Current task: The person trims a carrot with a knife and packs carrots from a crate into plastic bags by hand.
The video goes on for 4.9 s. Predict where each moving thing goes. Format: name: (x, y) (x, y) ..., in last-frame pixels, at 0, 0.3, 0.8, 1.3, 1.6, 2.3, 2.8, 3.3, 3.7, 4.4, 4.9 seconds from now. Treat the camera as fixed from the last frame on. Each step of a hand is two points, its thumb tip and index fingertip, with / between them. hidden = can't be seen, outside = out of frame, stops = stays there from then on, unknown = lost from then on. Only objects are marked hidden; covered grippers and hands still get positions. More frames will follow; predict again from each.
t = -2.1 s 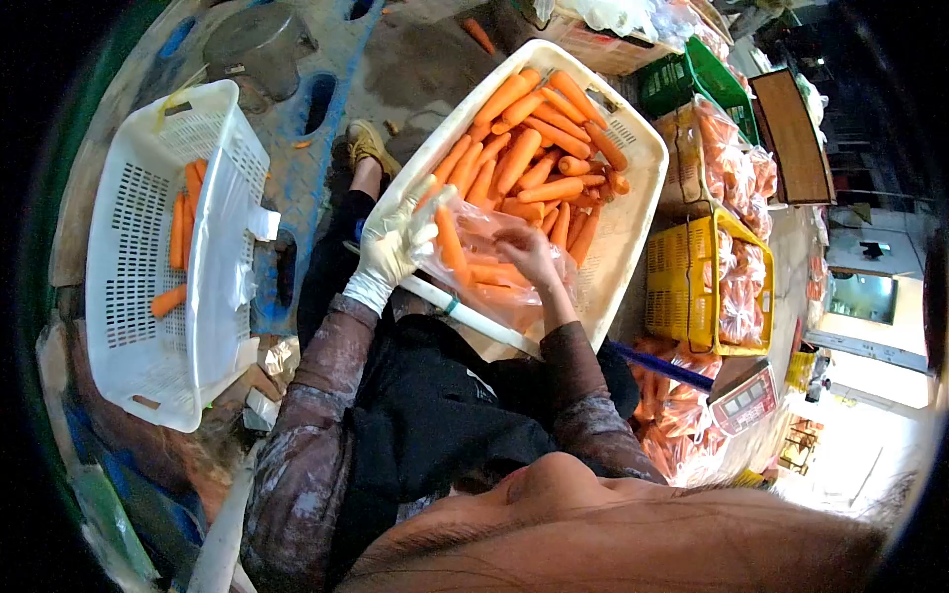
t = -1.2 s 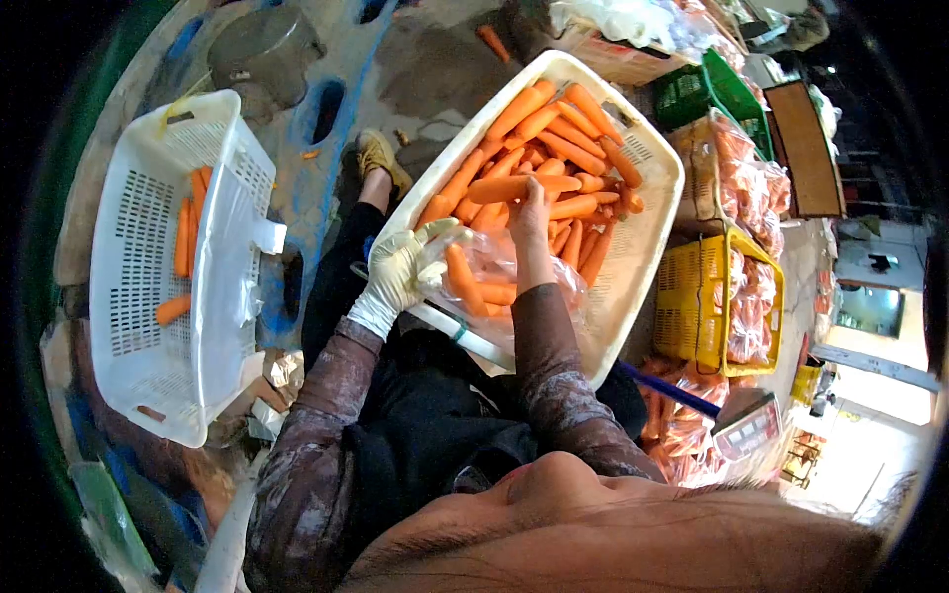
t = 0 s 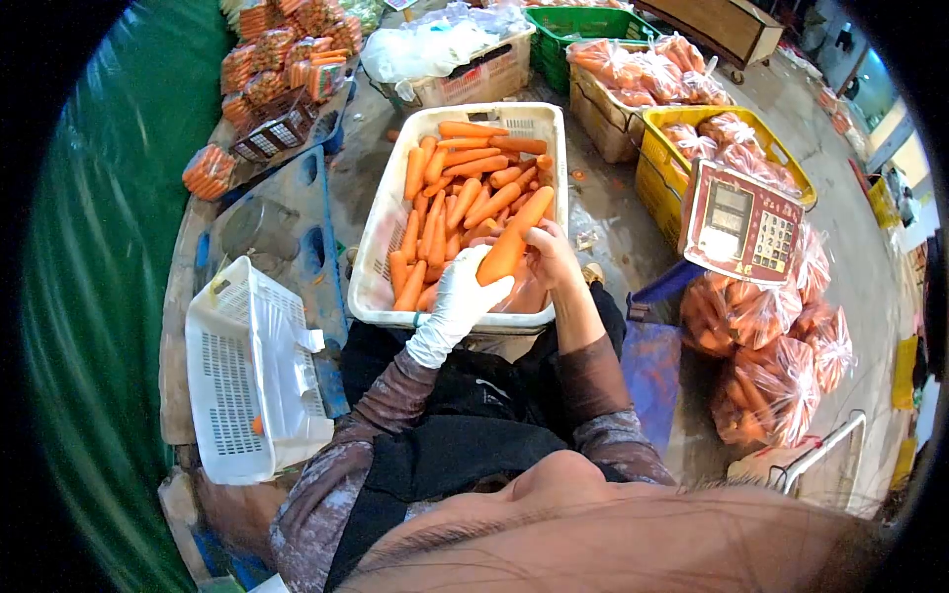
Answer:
clear plastic bag: (504, 285) (516, 278) (501, 277) (431, 247) (425, 238) (413, 218) (402, 214) (413, 228) (408, 222) (414, 202) (400, 218)
large thick carrot: (515, 237) (499, 237) (471, 229) (419, 279) hidden hidden hidden hidden hidden hidden hidden
medium carrot: (494, 205) (494, 205) (494, 205) (494, 205) (494, 205) (459, 219) hidden hidden hidden hidden hidden
pair of carrots: (464, 202) (464, 202) (464, 202) (464, 202) (464, 202) (464, 202) (472, 192) (465, 179) (442, 243) hidden hidden
pair of long carrots: hidden hidden hidden hidden hidden (471, 172) (471, 172) (471, 172) (471, 172) (498, 193) (447, 194)
left hand: (507, 279)/(489, 251) (498, 273)/(492, 254) (477, 270)/(467, 249) (360, 232)/(380, 208) (403, 225)/(384, 197) (417, 219)/(399, 181) (410, 218)/(397, 185) (415, 212)/(399, 183) (404, 214)/(386, 181) (401, 209)/(400, 189) (396, 211)/(382, 182)
right hand: (521, 231)/(505, 220) (546, 242)/(530, 224) (507, 230)/(499, 218) (460, 278)/(456, 265) (479, 188)/(485, 196) (469, 234)/(467, 216) (458, 192)/(493, 189) (464, 174)/(470, 173) (453, 245)/(450, 206) (501, 197)/(498, 193) (465, 187)/(472, 187)

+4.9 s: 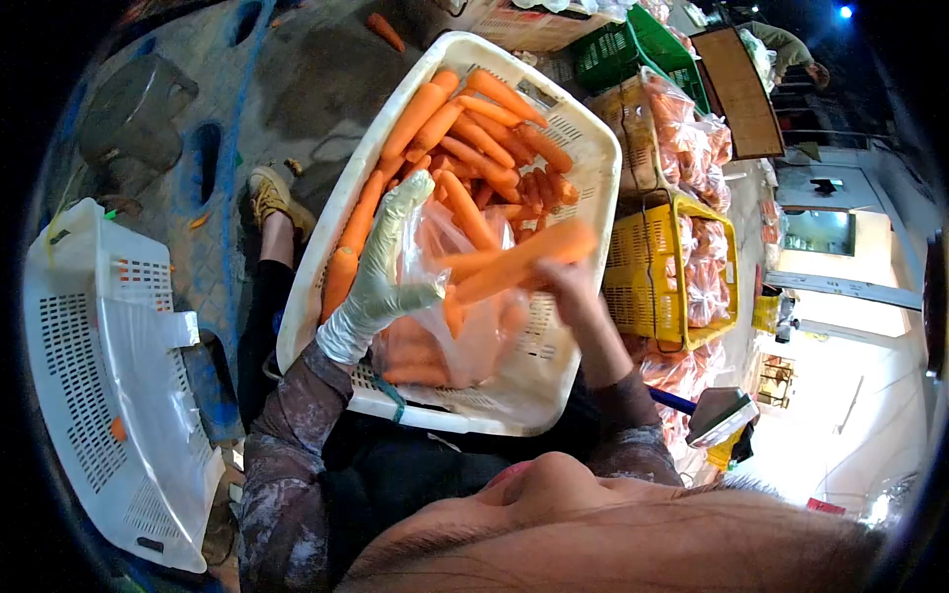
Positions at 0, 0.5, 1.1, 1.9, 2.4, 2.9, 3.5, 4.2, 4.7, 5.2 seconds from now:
clear plastic bag: (452, 304) (463, 267) (459, 299) (463, 286) (452, 303) (451, 338) (463, 311) (442, 284) (453, 293) (467, 301)
long carrot: (546, 193) (547, 188) (510, 232) (457, 234) hidden hidden hidden hidden hidden hidden
pair of tapered carrots: hidden hidden (461, 176) (461, 176) (498, 176) (543, 273) (421, 335) hidden hidden hidden
handful of carrots: hidden hidden hidden hidden hidden hidden (483, 194) (459, 169) (513, 193) (444, 322)
left hand: (449, 287)/(418, 182) (449, 306)/(437, 204) (452, 285)/(434, 200) (440, 266)/(436, 201) (442, 266)/(429, 194) (439, 272)/(430, 200) (441, 278)/(413, 190) (447, 307)/(434, 215) (444, 290)/(437, 208) (446, 300)/(432, 205)
right hand: (539, 259)/(531, 243) (547, 199)/(549, 178) (556, 249)/(550, 226) (440, 206)/(482, 164) (481, 184)/(487, 184) (575, 262)/(546, 224) (433, 318)/(423, 301) (449, 192)/(470, 181) (508, 171)/(522, 158) (439, 314)/(428, 285)

